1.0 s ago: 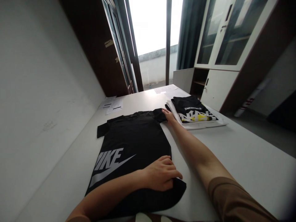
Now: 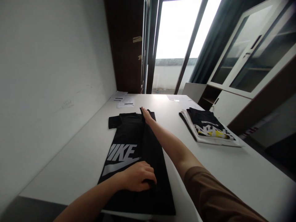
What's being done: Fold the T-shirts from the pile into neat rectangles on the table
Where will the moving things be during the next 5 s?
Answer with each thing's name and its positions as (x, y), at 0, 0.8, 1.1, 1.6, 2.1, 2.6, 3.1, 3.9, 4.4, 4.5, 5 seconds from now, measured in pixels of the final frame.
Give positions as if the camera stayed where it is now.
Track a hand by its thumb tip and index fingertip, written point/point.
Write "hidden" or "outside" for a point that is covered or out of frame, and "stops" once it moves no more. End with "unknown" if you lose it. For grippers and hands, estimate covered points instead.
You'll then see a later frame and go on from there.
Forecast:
black Nike T-shirt: (136, 150) (135, 152) (135, 153) (135, 152) (137, 152) (139, 151) (139, 153) (142, 150) (142, 150) (143, 151) (141, 148)
left hand: (150, 187)/(155, 188) (154, 192)/(155, 190) (154, 187)/(156, 183) (155, 191)/(158, 182) (155, 193)/(159, 180) (150, 190)/(157, 177) (146, 134)/(149, 135) (148, 118)/(147, 115) (149, 118)/(149, 115) stops
right hand: (140, 108)/(139, 108) (133, 118)/(132, 116) (148, 120)/(150, 116) (147, 121)/(148, 117) (148, 118)/(151, 115) (153, 117)/(153, 114) (155, 115)/(154, 114) (153, 114)/(158, 114) (153, 114)/(156, 115) (153, 114)/(155, 115) (153, 119)/(152, 116)

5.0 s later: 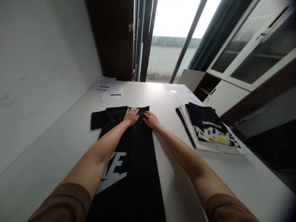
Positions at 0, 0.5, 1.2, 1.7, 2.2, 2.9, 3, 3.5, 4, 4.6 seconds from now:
black Nike T-shirt: (129, 153) (129, 154) (124, 151) (122, 159) (122, 159) (125, 159) (125, 159) (126, 158) (126, 153) (125, 152)
left hand: (140, 116)/(141, 110) (139, 117)/(140, 111) (129, 130)/(131, 122) (124, 130)/(126, 125) (116, 123)/(118, 120) (120, 117)/(121, 112) (119, 117)/(119, 113) (138, 119)/(137, 115) (135, 119)/(135, 114) (128, 127)/(129, 120)
right hand: (144, 117)/(143, 112) (142, 120)/(144, 113) (142, 114)/(145, 109) (132, 160)/(130, 147) (126, 220)/(120, 188) outside/(115, 203) outside/(114, 202) outside/(116, 201) (129, 186)/(129, 162) (134, 156)/(133, 145)

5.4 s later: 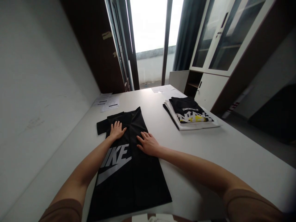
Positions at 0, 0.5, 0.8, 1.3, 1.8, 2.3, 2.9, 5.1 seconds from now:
black Nike T-shirt: (129, 150) (131, 149) (131, 148) (131, 149) (131, 148) (130, 151) (130, 147) (135, 146)
left hand: (126, 127)/(122, 124) (131, 116)/(130, 113) (132, 114)/(131, 114) (132, 114)/(131, 112) (135, 117)/(135, 113) (120, 120)/(120, 116) (106, 123)/(104, 122) (123, 172)/(122, 172)
right hand: (137, 145)/(137, 137) (138, 124)/(137, 120) (138, 125)/(139, 120) (139, 125)/(139, 120) (137, 117)/(139, 112) (134, 115)/(135, 112) (124, 121)/(125, 116) (131, 108)/(130, 108)

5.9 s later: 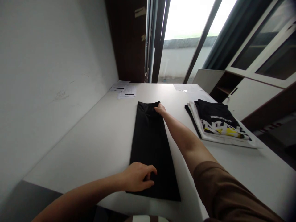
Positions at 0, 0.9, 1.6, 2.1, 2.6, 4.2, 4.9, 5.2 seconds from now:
black Nike T-shirt: (151, 143) (152, 143) (154, 145) (154, 148) (156, 145) (154, 159) (153, 138) (153, 135)
left hand: (152, 184)/(157, 176) (153, 192)/(163, 174) (154, 193)/(164, 178) (136, 151)/(140, 148) (131, 157)/(142, 154) (134, 141)/(140, 150) (145, 115)/(145, 117) (142, 118)/(141, 116)

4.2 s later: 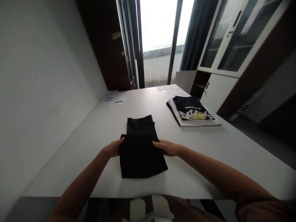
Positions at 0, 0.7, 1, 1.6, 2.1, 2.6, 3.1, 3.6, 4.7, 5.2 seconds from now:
black Nike T-shirt: (141, 147) (143, 135) (143, 132) (143, 132) (141, 135) (141, 140) (140, 141) (140, 139) (142, 138) (143, 139)
left hand: (124, 137)/(130, 144) (133, 116)/(133, 119) (131, 119)/(130, 118) (141, 131)/(141, 126) (142, 139)/(140, 130) (140, 145)/(139, 135) (139, 132)/(138, 126) (133, 126)/(131, 121) (142, 145)/(139, 133) (146, 155)/(148, 141)
right hand: (151, 142)/(150, 150) (148, 116)/(149, 118) (149, 115)/(150, 117) (148, 114)/(150, 116) (148, 139)/(145, 131) (144, 136)/(141, 130) (142, 132)/(140, 127) (143, 132)/(141, 127) (145, 129)/(144, 124) (145, 129)/(144, 124)

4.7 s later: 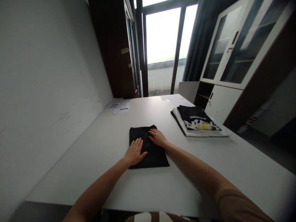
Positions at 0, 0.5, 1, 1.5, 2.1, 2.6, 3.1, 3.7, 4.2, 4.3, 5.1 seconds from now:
left hand: (147, 153)/(144, 141) (151, 163)/(153, 149) (152, 172)/(158, 158) (159, 178)/(165, 165) (148, 155)/(150, 146) (146, 152)/(147, 143) (146, 152)/(147, 143) unknown

